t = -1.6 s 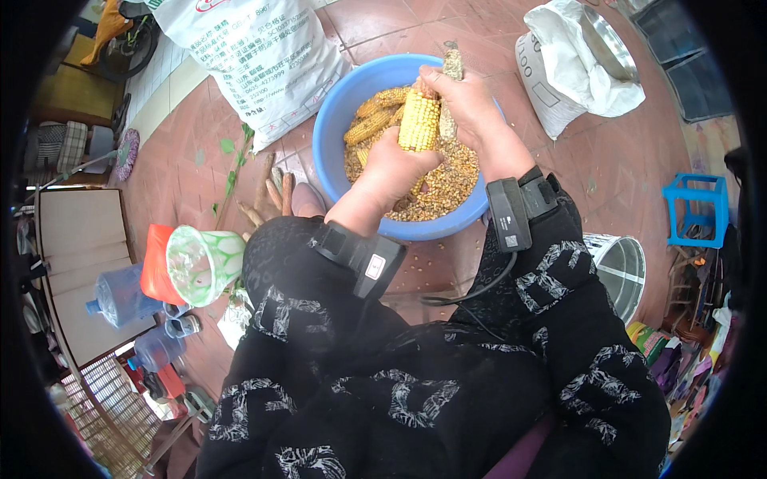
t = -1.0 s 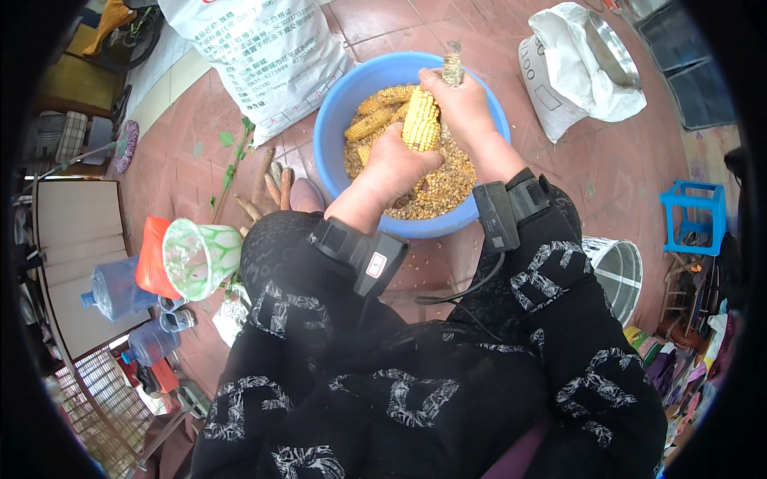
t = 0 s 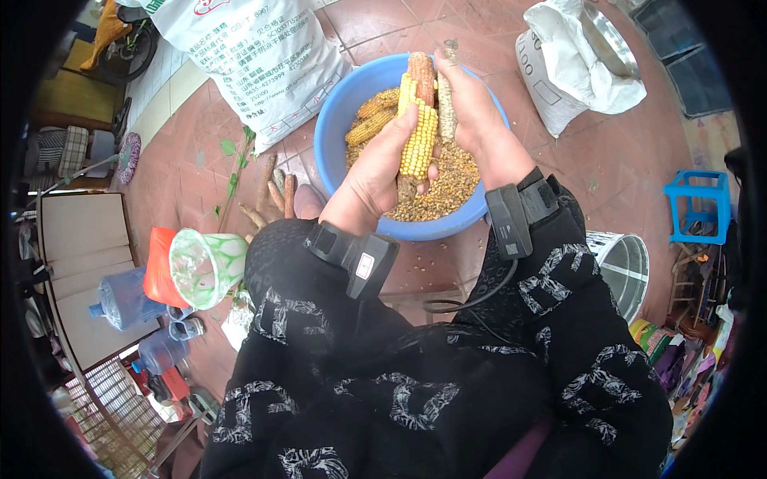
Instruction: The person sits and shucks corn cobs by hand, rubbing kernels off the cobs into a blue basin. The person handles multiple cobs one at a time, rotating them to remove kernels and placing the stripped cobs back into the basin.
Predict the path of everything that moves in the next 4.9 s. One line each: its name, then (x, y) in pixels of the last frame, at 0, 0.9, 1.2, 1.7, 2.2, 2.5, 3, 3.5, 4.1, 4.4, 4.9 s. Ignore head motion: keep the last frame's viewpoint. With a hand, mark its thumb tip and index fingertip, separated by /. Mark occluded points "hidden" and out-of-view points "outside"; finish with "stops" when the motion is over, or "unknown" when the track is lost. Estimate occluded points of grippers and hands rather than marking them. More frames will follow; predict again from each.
left hand: (411, 105)/(433, 119) (397, 91)/(435, 110) (401, 102)/(437, 120) (394, 103)/(437, 121) (393, 95)/(431, 113) (408, 103)/(437, 128) (406, 106)/(433, 125) (397, 106)/(430, 124) (408, 111)/(431, 132) (432, 124)/(435, 139) (421, 126)/(436, 143)
right hand: (439, 51)/(417, 70) (422, 79)/(411, 91) (418, 85)/(407, 101) (418, 83)/(415, 96) (431, 61)/(410, 77) (413, 78)/(411, 87) (416, 73)/(407, 88) (426, 63)/(412, 80) (425, 67)/(413, 81) (429, 69)/(418, 85) (423, 80)/(421, 94)

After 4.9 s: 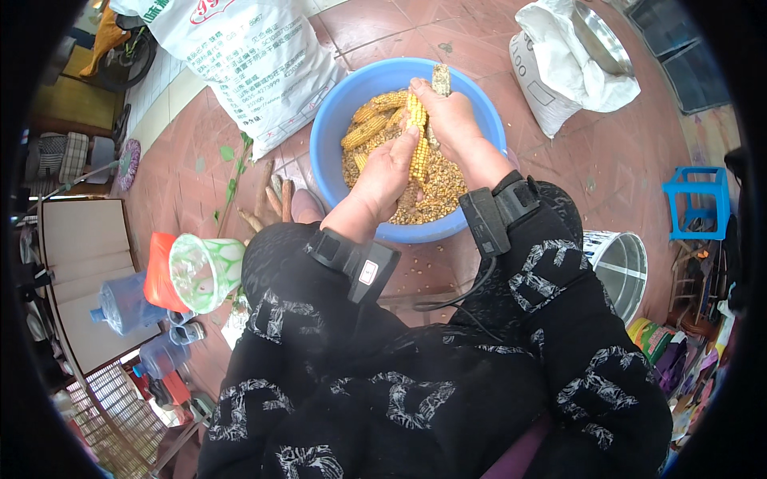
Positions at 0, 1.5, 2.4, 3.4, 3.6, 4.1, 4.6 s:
corn ear with reddish core: (417, 132) (417, 126) (415, 135) (404, 117) (399, 111) (402, 106) (399, 104)
pale stripped corn cob: (440, 102) (447, 95) (439, 97) (435, 95) (434, 92) (428, 99) (420, 107)
left hand: (411, 130)/(428, 146) (436, 161)/(423, 151) (415, 175)/(401, 151) (409, 128)/(421, 126) (390, 103)/(415, 113) (370, 99)/(408, 112) (377, 95)/(414, 119)
right hand: (414, 84)/(412, 98) (422, 70)/(415, 87) (412, 87)/(415, 97) (413, 64)/(403, 74) (414, 62)/(394, 79) (403, 71)/(391, 83) (388, 93)/(385, 101)

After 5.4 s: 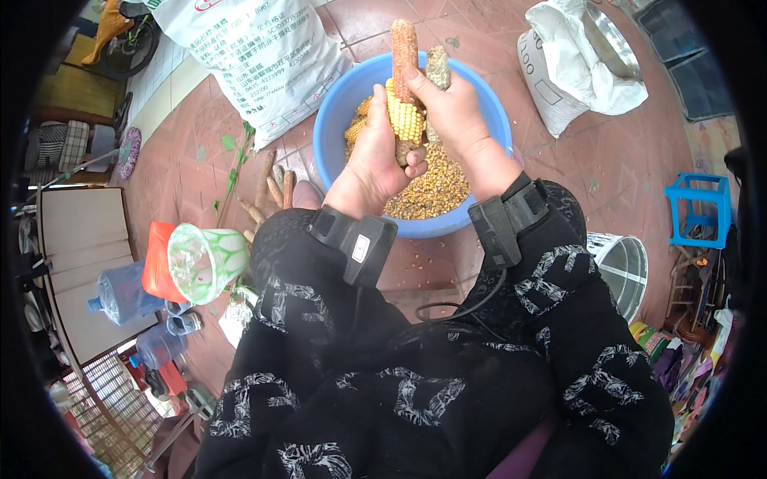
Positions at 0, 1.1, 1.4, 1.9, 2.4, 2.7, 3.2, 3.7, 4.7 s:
corn ear with reddish core: (406, 93) (430, 112) (431, 111) (426, 116) (425, 118) (425, 120) (426, 121) (428, 119) (428, 114)
pale stripped corn cob: (436, 93) (456, 84) (457, 85) (450, 85) (452, 87) (449, 88) (449, 84) (452, 80) (455, 80)
left hand: (376, 84)/(424, 103) (414, 93)/(439, 108) (408, 92)/(432, 106) (407, 84)/(438, 100) (402, 84)/(430, 95) (412, 84)/(437, 100) (409, 91)/(428, 106) (420, 90)/(438, 106) (405, 84)/(432, 99)
right hand: (405, 70)/(406, 75) (435, 56)/(425, 63) (436, 58)/(427, 65) (427, 63)/(421, 66) (427, 65)/(422, 69) (425, 66)/(421, 71) (422, 70)/(420, 75) (424, 70)/(425, 72) (427, 66)/(430, 70)

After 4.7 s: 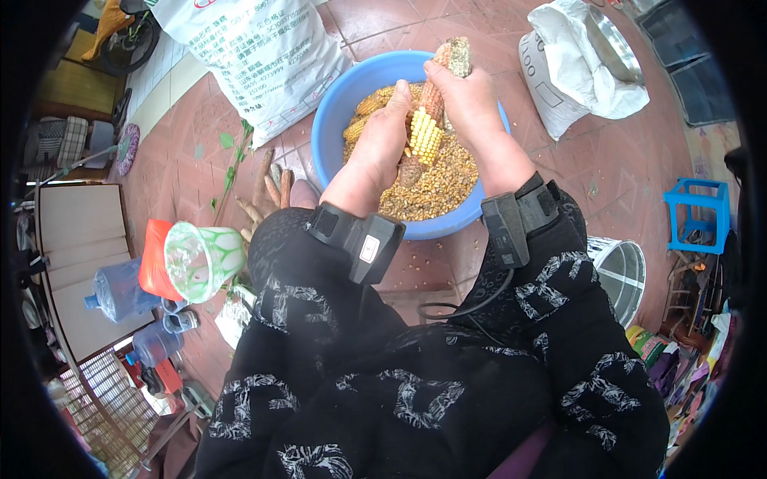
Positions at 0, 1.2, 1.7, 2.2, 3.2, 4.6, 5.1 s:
corn ear with reddish core: (428, 115) (435, 112) (433, 114) (431, 112) (434, 111) (439, 116) (443, 109)
pale stripped corn cob: (455, 81) (460, 77) (467, 79) stops
left hand: (405, 85)/(432, 100) (423, 92)/(432, 111) (419, 92)/(442, 110) (404, 87)/(434, 105) (414, 92)/(443, 120) (425, 101)/(439, 124) (434, 101)/(425, 110)
right hand: (427, 66)/(430, 71) (433, 64)/(445, 71) (441, 54)/(435, 64) (446, 56)/(438, 65) (439, 58)/(442, 59) (444, 66)/(448, 75) (447, 63)/(453, 70)

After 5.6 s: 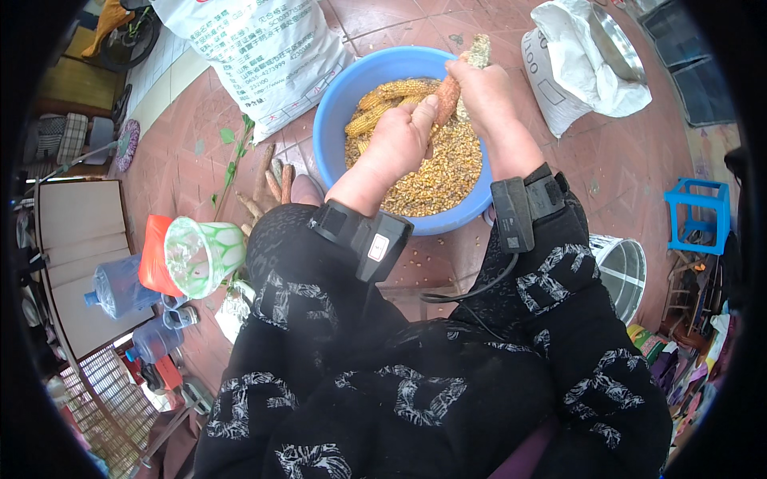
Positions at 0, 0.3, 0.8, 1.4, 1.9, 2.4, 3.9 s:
pale stripped corn cob: (472, 75) (472, 75) (475, 71) (473, 74) (482, 67) (497, 83) (420, 165)
left hand: (438, 99)/(434, 125) (427, 92)/(440, 127) (420, 88)/(445, 130) (455, 119)/(425, 129) (424, 89)/(434, 108) (427, 121)/(433, 133) (244, 102)/(278, 96)
right hand: (447, 62)/(451, 72) (448, 66)/(454, 78) (453, 63)/(457, 74) (452, 70)/(468, 71) (458, 59)/(470, 58) (479, 56)/(475, 65) (424, 167)/(422, 165)

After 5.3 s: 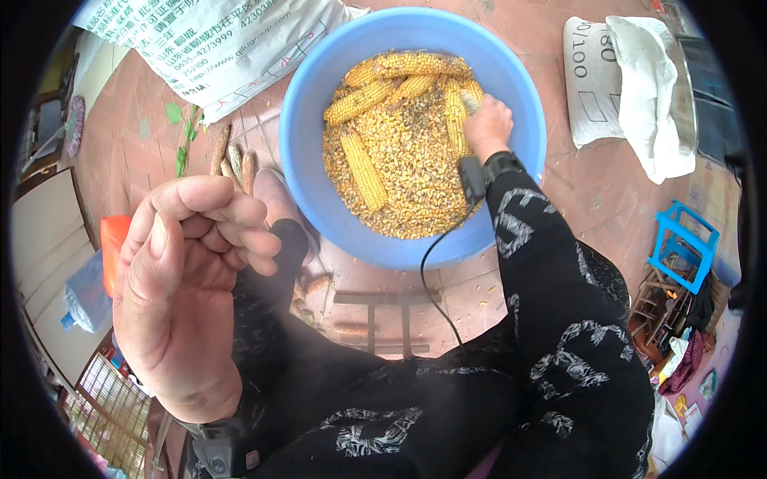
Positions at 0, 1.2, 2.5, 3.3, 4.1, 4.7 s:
pale stripped corn cob: (475, 109) (595, 220) (503, 181) (493, 155) (489, 144) (525, 153)
short yellow corn ear: (472, 95) outside outside (474, 470) (483, 447) (480, 367)
left hand: (137, 220)/(220, 178) (471, 288)/(444, 245) (469, 271)/(452, 230) (458, 256)/(427, 211) (459, 249)/(427, 201) (439, 191)/(478, 190)
right hand: (471, 115)/(477, 107) (564, 204)/(531, 193) (470, 159)/(452, 162) (455, 147)/(454, 141) (446, 142)/(451, 125) (505, 132)/(471, 90)

